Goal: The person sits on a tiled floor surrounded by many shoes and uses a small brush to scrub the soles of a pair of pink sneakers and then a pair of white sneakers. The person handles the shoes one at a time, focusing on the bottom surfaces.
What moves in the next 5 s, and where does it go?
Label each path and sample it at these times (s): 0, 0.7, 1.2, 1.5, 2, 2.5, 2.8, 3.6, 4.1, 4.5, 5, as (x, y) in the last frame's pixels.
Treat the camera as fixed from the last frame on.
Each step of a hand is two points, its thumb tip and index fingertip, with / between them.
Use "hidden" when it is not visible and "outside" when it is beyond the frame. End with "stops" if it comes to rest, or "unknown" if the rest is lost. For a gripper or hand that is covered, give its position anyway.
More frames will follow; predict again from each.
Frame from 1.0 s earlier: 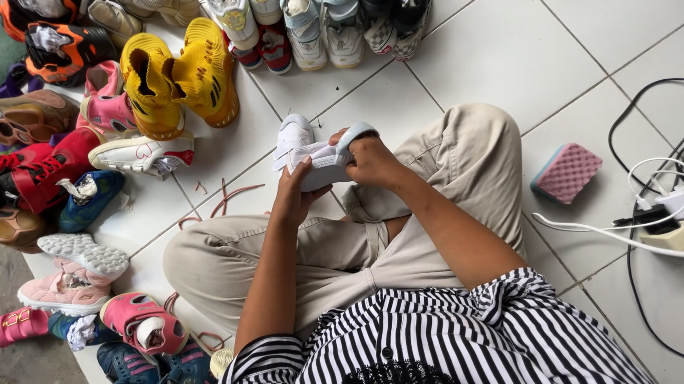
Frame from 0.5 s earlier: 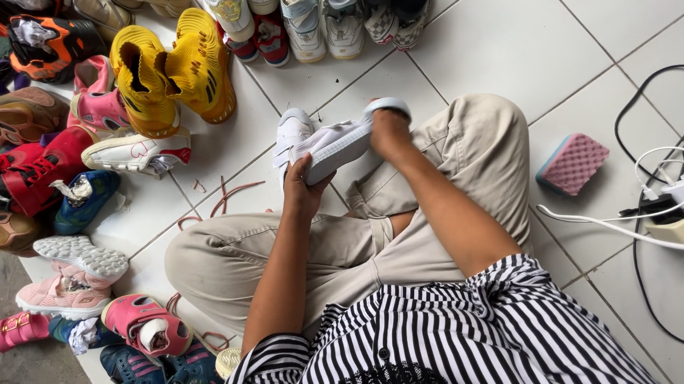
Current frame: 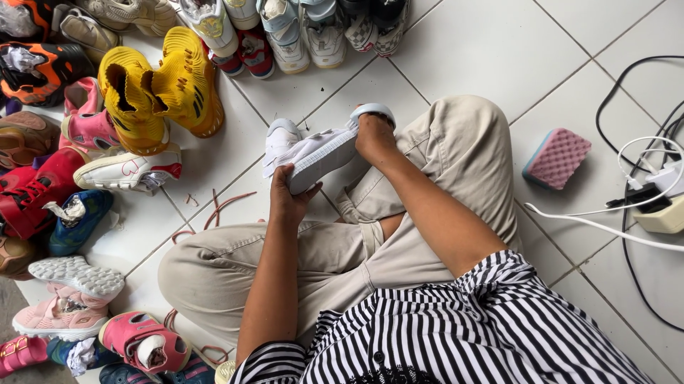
white sneaker with gray sole: (318, 157) (322, 148) (320, 150) (318, 154) (324, 143) (323, 144) (320, 151) (309, 145) (316, 143) (312, 152) (311, 155)
light blue scrub brush with handle: (372, 113) (312, 166) (320, 155) (367, 115) (316, 163) (313, 173) (372, 109) (367, 98) (332, 170) (339, 143) (334, 133)
left hand: (291, 162)/(295, 164) (295, 165)/(285, 159) (294, 160)/(289, 160) (291, 158)/(289, 160) (299, 157)/(291, 151) (291, 168)/(288, 163) (297, 155)/(289, 154) (257, 159)/(281, 158) (277, 164)/(300, 166) (276, 159)/(309, 171) (281, 160)/(310, 172)
right hand: (361, 129)/(361, 127) (292, 175)/(295, 172) (308, 154)/(304, 154) (361, 131)/(358, 132) (304, 173)/(301, 175) (294, 177)/(291, 172) (365, 127)/(361, 125) (358, 120)/(351, 94) (320, 185)/(329, 148) (334, 150)/(326, 139) (326, 142)/(318, 134)

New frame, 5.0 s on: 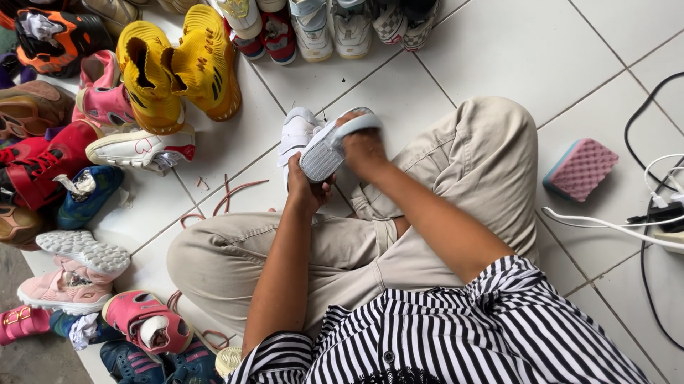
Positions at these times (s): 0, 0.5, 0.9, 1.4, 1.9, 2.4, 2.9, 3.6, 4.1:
white sneaker with gray sole: (329, 148) (331, 149) (337, 143) (339, 143) (334, 143) (334, 142) (334, 141) (341, 138) (335, 138)
light blue scrub brush with handle: (355, 127) (364, 113) (389, 106) (335, 146) (385, 104) (345, 140) (351, 137) (331, 157) (388, 108)
left hand: (298, 151)/(326, 165) (304, 150)/(324, 168) (299, 148)/(323, 165) (295, 148)/(323, 166) (293, 148)/(324, 165) (294, 146)/(324, 163) (295, 146)/(322, 162) (296, 140)/(319, 153) (291, 144)/(327, 161)
right hand: (346, 136)/(338, 127) (352, 119)/(345, 108) (378, 126)/(382, 111) (320, 148)/(308, 133) (376, 128)/(375, 117) (340, 144)/(335, 129) (337, 143)/(331, 123) (315, 160)/(311, 146) (376, 127)/(380, 117)

